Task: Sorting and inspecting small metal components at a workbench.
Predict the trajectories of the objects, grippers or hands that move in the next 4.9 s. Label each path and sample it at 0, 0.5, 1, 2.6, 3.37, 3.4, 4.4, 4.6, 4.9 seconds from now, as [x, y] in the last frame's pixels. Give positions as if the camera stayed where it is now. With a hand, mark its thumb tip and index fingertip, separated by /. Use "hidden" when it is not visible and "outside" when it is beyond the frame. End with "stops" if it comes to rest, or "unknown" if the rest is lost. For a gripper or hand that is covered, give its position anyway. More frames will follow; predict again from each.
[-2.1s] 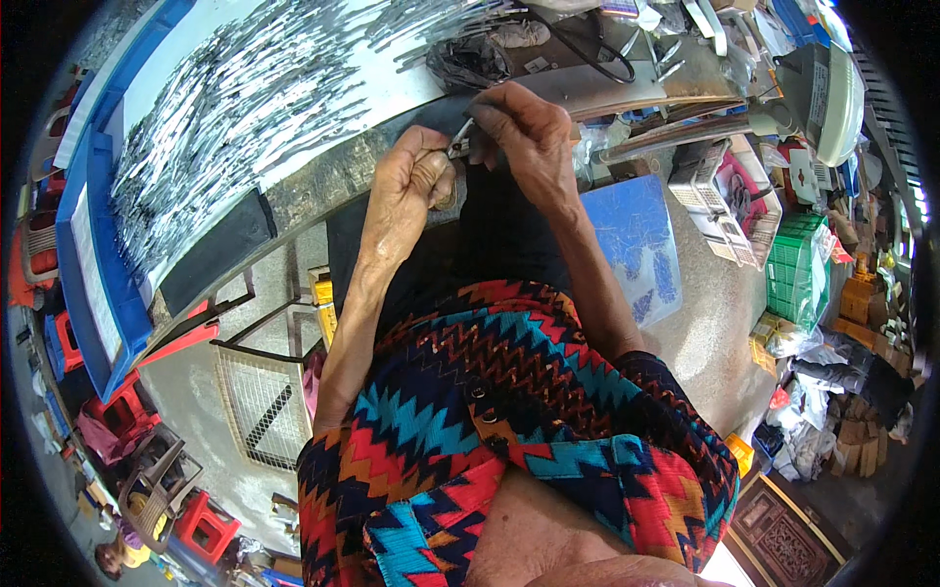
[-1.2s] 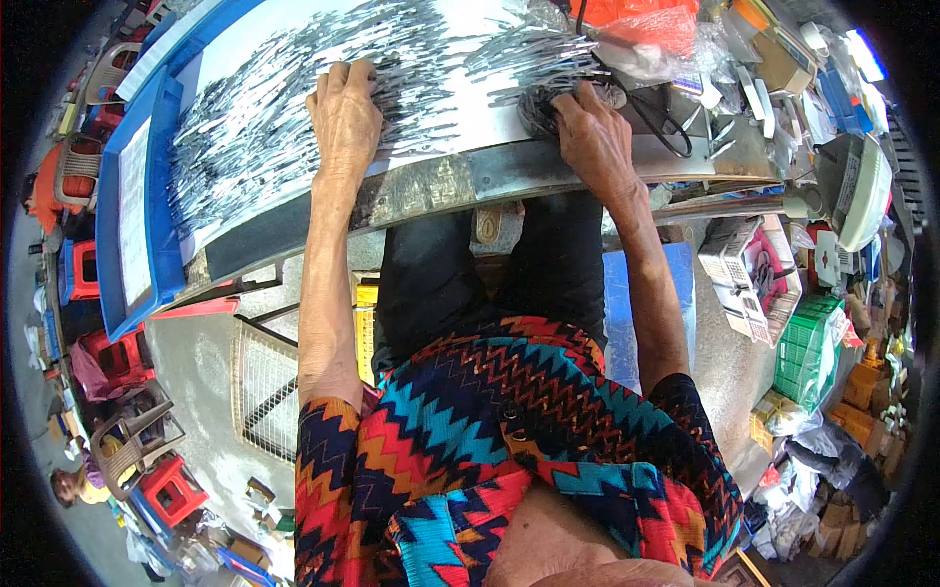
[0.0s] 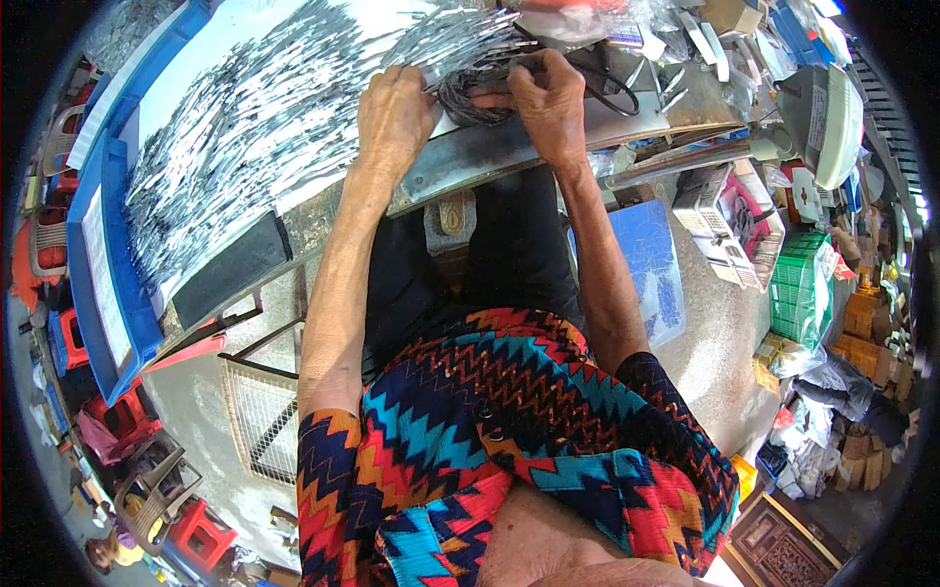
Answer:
thin silver metal piece: hidden [424, 94] [460, 118] [467, 161] [472, 163] [472, 163] [401, 129] [338, 115] hidden
left hand: [426, 101]/[418, 85] [412, 110]/[412, 114] [430, 153]/[438, 152] [464, 166]/[465, 148] [456, 178]/[463, 153] [458, 178]/[464, 153] [397, 149]/[396, 131] [332, 131]/[333, 114] [294, 97]/[300, 80]
right hand: [511, 68]/[509, 69] [502, 79]/[496, 62] [498, 95]/[486, 75] [503, 123]/[492, 116] [495, 130]/[484, 125] [494, 132]/[483, 127] [506, 91]/[503, 82] [490, 95]/[489, 82] [485, 99]/[487, 85]

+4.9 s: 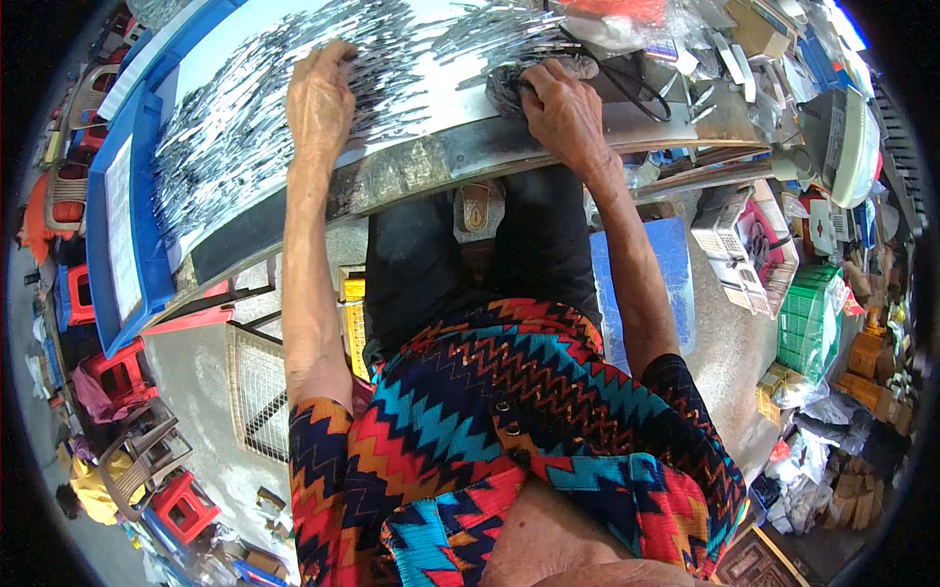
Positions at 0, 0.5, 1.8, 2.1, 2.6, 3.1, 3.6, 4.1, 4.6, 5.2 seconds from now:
small bunch of silver metal pieces: hidden hidden hidden hidden hidden [497, 109] [496, 121] [500, 134] [508, 156] [515, 166]
left hand: [345, 67]/[352, 51] [350, 67]/[361, 49] [472, 93]/[459, 71] [470, 95]/[458, 73] [455, 71]/[446, 58] [482, 128]/[492, 133] [479, 145]/[490, 153] [477, 163]/[489, 165] [484, 178]/[499, 185] [493, 179]/[502, 199]
right hand: [527, 91]/[530, 79] [548, 81]/[553, 81] [560, 75]/[555, 68] [558, 79]/[556, 68] [561, 81]/[552, 73] [561, 78]/[552, 69] [552, 85]/[542, 79] [545, 103]/[537, 106] [550, 129]/[544, 127] [560, 140]/[552, 136]

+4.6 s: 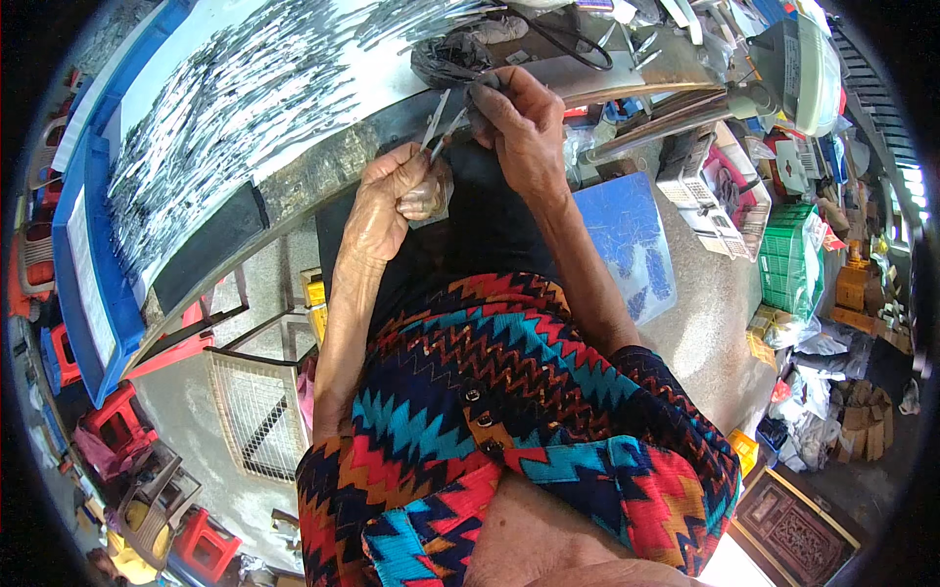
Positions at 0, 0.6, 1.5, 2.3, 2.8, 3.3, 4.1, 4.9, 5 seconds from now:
small bunch of silver metal pieces: [441, 128] [450, 137] [452, 140] [401, 109] [408, 98] [419, 99] [419, 108] [423, 62] [429, 63]
left hand: [420, 155]/[438, 160] [429, 154]/[443, 174] [435, 158]/[444, 172] [393, 133]/[405, 134] [394, 130]/[407, 130] [401, 128]/[413, 126] [397, 135]/[411, 134] [405, 70]/[429, 74] [408, 73]/[432, 76]
right hand: [480, 92]/[474, 92] [491, 102]/[484, 100] [490, 122]/[484, 123] [446, 53]/[468, 54] [444, 57]/[466, 57] [460, 48]/[470, 43] [467, 63]/[467, 52] [447, 73]/[441, 74] [449, 71]/[441, 74]

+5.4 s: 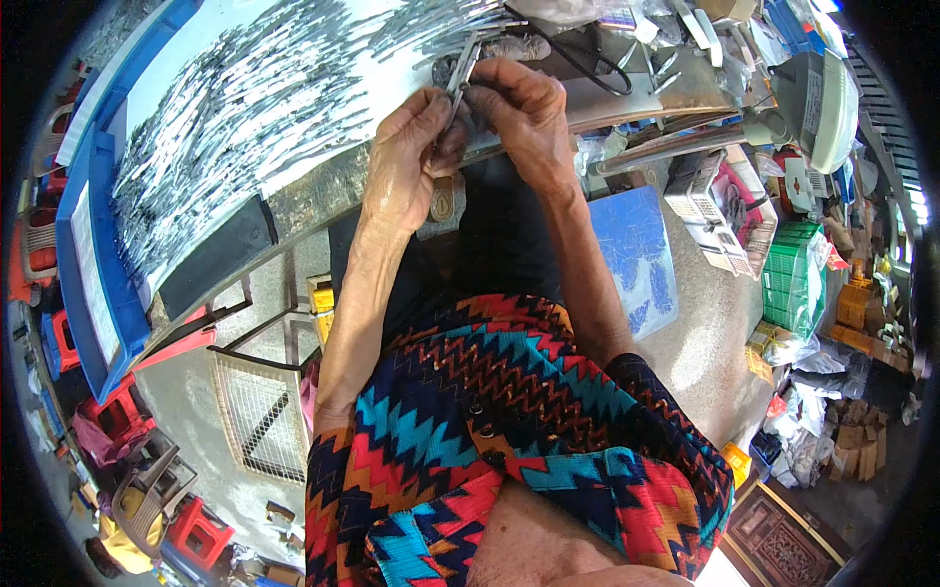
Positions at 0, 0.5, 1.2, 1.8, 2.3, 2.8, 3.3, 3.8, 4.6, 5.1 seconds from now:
crumpled dark gray rag: [448, 70] [450, 70] [452, 69] [437, 73] [437, 76] [440, 82] [452, 83] [463, 73] [463, 69] [474, 71]
small bunch of silver metal pieces: [460, 79] [435, 90] [435, 119] [413, 127] [408, 130] [406, 136] [326, 97] hidden hidden hidden
left hand: [440, 97]/[457, 102] [416, 112]/[433, 109] [414, 143]/[425, 139] [401, 152]/[403, 154] [396, 159]/[393, 166] [395, 159]/[393, 166] [325, 121]/[326, 109] [242, 84]/[244, 68] [453, 71]/[439, 49] [453, 76]/[449, 54]
right hand: [471, 93]/[462, 86] [446, 92]/[442, 76] [474, 53]/[459, 49] [448, 65]/[434, 58] [439, 70]/[428, 66] [439, 93]/[433, 92] [466, 76]/[452, 75] [482, 78]/[481, 66] [480, 87]/[488, 74] [476, 89]/[480, 61]

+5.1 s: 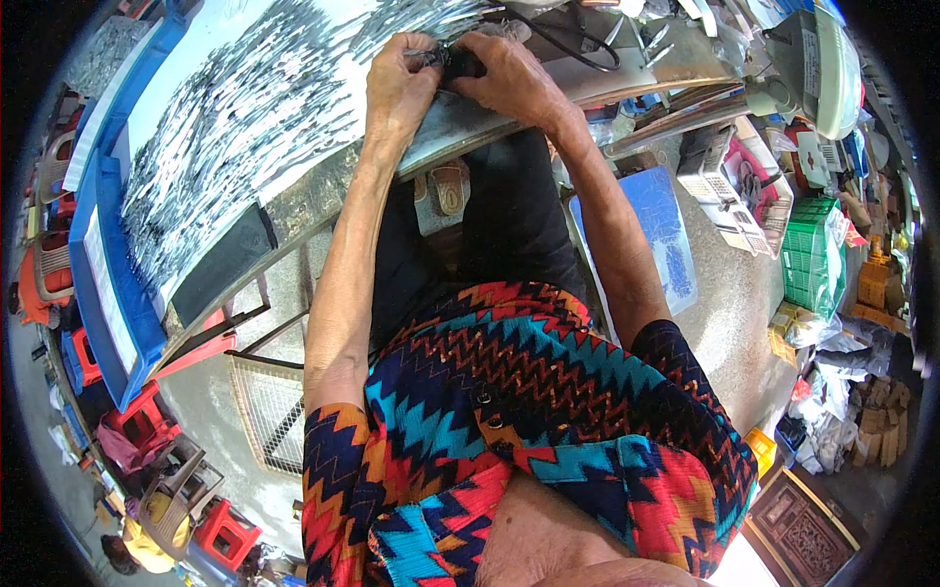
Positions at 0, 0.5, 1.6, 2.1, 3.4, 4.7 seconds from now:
crumpled dark gray rag: [457, 63] [451, 65] [452, 69] [453, 70] [429, 70] [447, 69]
left hand: [436, 70]/[429, 49] [437, 69]/[433, 49] [425, 72]/[421, 56] [427, 74]/[419, 61] [405, 67]/[411, 49] [446, 31]/[438, 12]
right hand: [460, 80]/[461, 53] [456, 76]/[452, 54] [466, 57]/[465, 49] [471, 58]/[467, 47] [440, 66]/[428, 44] [525, 65]/[516, 46]

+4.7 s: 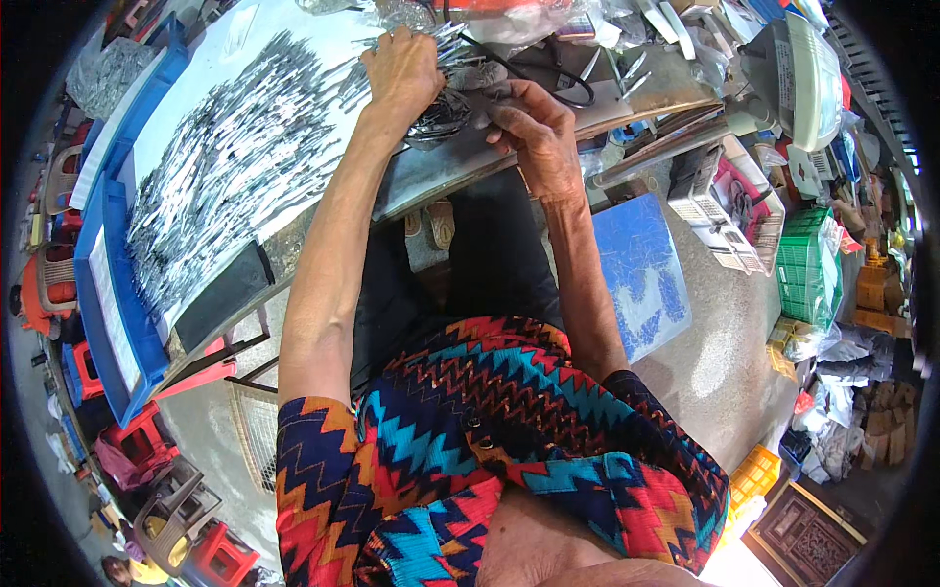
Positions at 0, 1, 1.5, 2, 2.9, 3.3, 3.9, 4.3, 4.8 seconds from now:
thin silver metal piece: hidden [420, 125] [412, 156] [414, 162] [429, 173] [429, 176] [374, 117] [390, 99] [377, 98]
left hand: [430, 73]/[423, 54] [415, 149]/[416, 137] [405, 179]/[412, 171] [404, 182]/[412, 177] [417, 191]/[422, 191] [418, 193]/[422, 193] [382, 123]/[378, 116] [393, 106]/[381, 92] [386, 104]/[376, 102]
right hand: [500, 108]/[491, 90] [461, 96]/[453, 92] [440, 116]/[430, 110] [435, 124]/[426, 120] [448, 152]/[442, 156] [443, 161]/[441, 164] [445, 101]/[458, 91] [449, 102]/[456, 90] [467, 105]/[466, 100]

